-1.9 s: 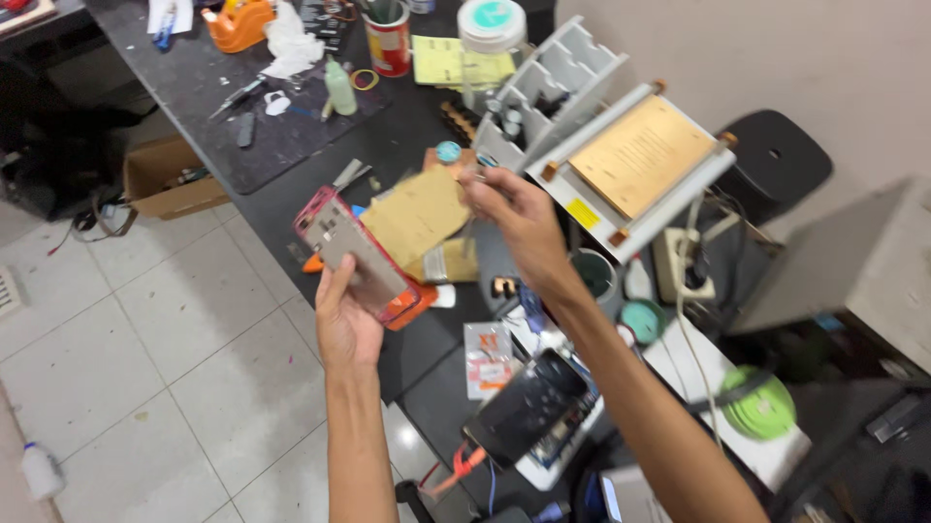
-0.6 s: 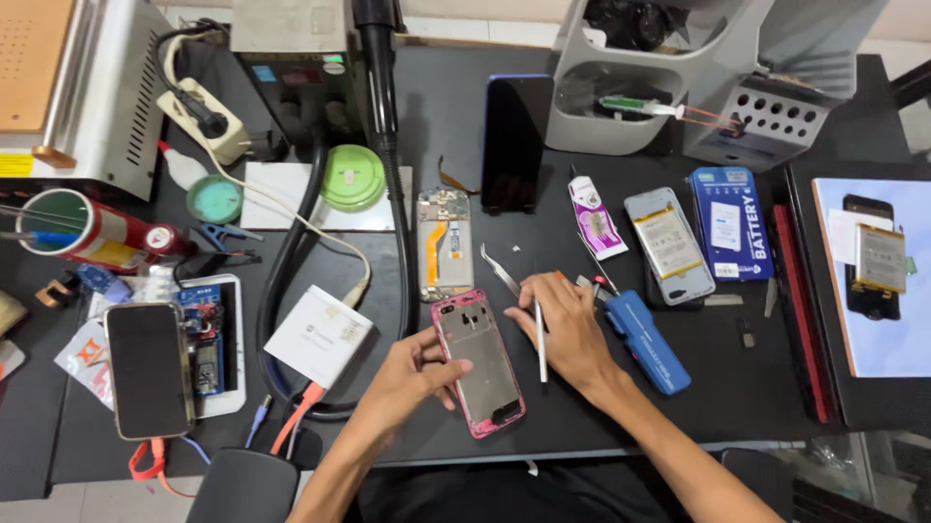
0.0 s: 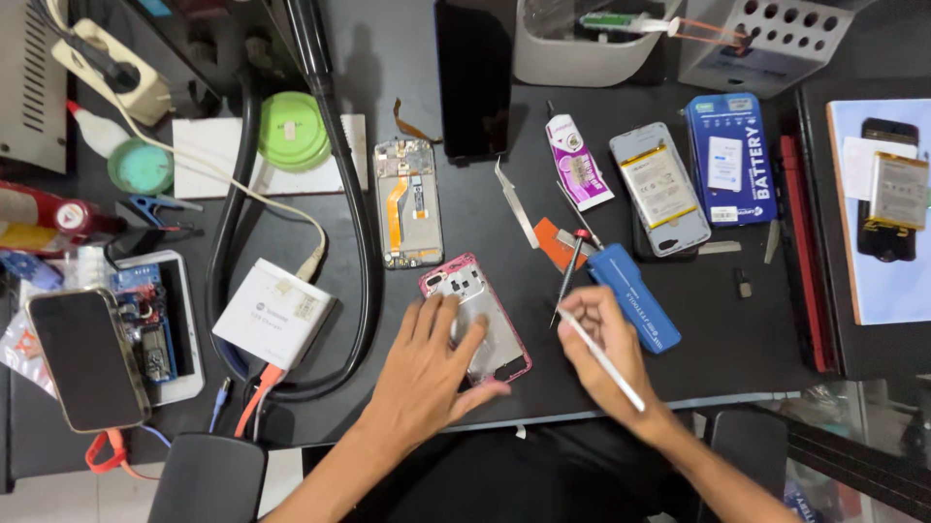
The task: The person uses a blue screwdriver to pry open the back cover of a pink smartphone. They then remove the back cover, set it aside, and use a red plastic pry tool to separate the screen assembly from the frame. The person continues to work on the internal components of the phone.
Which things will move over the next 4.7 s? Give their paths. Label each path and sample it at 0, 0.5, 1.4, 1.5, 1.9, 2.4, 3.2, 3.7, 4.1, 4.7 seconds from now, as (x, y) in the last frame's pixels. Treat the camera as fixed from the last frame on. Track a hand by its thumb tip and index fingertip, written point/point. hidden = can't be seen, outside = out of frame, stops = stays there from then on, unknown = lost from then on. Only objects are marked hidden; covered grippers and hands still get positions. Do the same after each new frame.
slim silver craft knife: (601, 360) (563, 399) (567, 409) (567, 407) (568, 403) (568, 399) (569, 397) (560, 386) (556, 386) (552, 382)
left hand: (506, 392)/(476, 323) (507, 375)/(480, 302) (511, 384)/(473, 280) (511, 385)/(473, 283) (511, 382)/(475, 282) (509, 377)/(469, 280) stops
right hand: (562, 325)/(564, 310) (527, 375)/(534, 361) (534, 386)/(544, 376) (534, 385)/(543, 375) (533, 380)/(540, 370) (534, 379)/(542, 369) (532, 373)/(541, 365) (525, 362)/(535, 356) stops

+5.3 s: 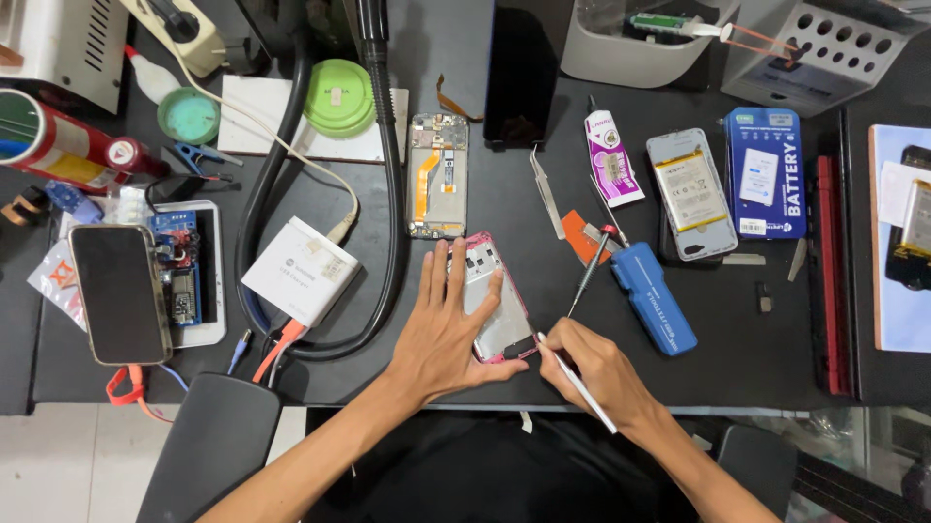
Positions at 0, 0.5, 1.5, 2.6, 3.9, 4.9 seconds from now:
slim silver craft knife: (575, 381) (573, 378) (570, 374) (563, 362) (565, 361) (561, 348)
left hand: (525, 369)/(497, 268) (524, 368)/(497, 268) (524, 367)/(498, 271) (524, 367)/(496, 269) (527, 371)/(499, 271) (528, 366)/(479, 262)
right hand: (542, 353)/(555, 349) (541, 353)/(554, 349) (538, 351)/(550, 345) (534, 341)/(546, 336) (530, 333)/(546, 329) (530, 326)/(537, 316)

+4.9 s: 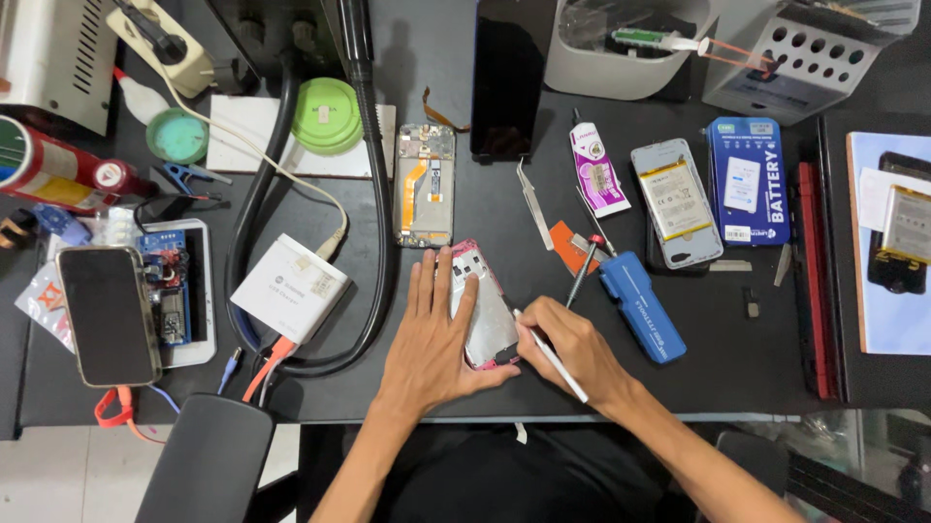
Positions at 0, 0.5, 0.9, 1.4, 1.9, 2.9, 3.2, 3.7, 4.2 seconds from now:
slim silver craft knife: (550, 354) (538, 339) (536, 333) (538, 328) (531, 319) (537, 325) (536, 323) (529, 314) (527, 306)
right hand: (519, 334)/(525, 323) (512, 319)/(521, 311) (506, 310)/(516, 299) (507, 308)/(518, 300) (503, 301)/(514, 294) (505, 300)/(517, 294) (504, 297)/(518, 292) (499, 293)/(511, 288) (499, 284)/(508, 280)

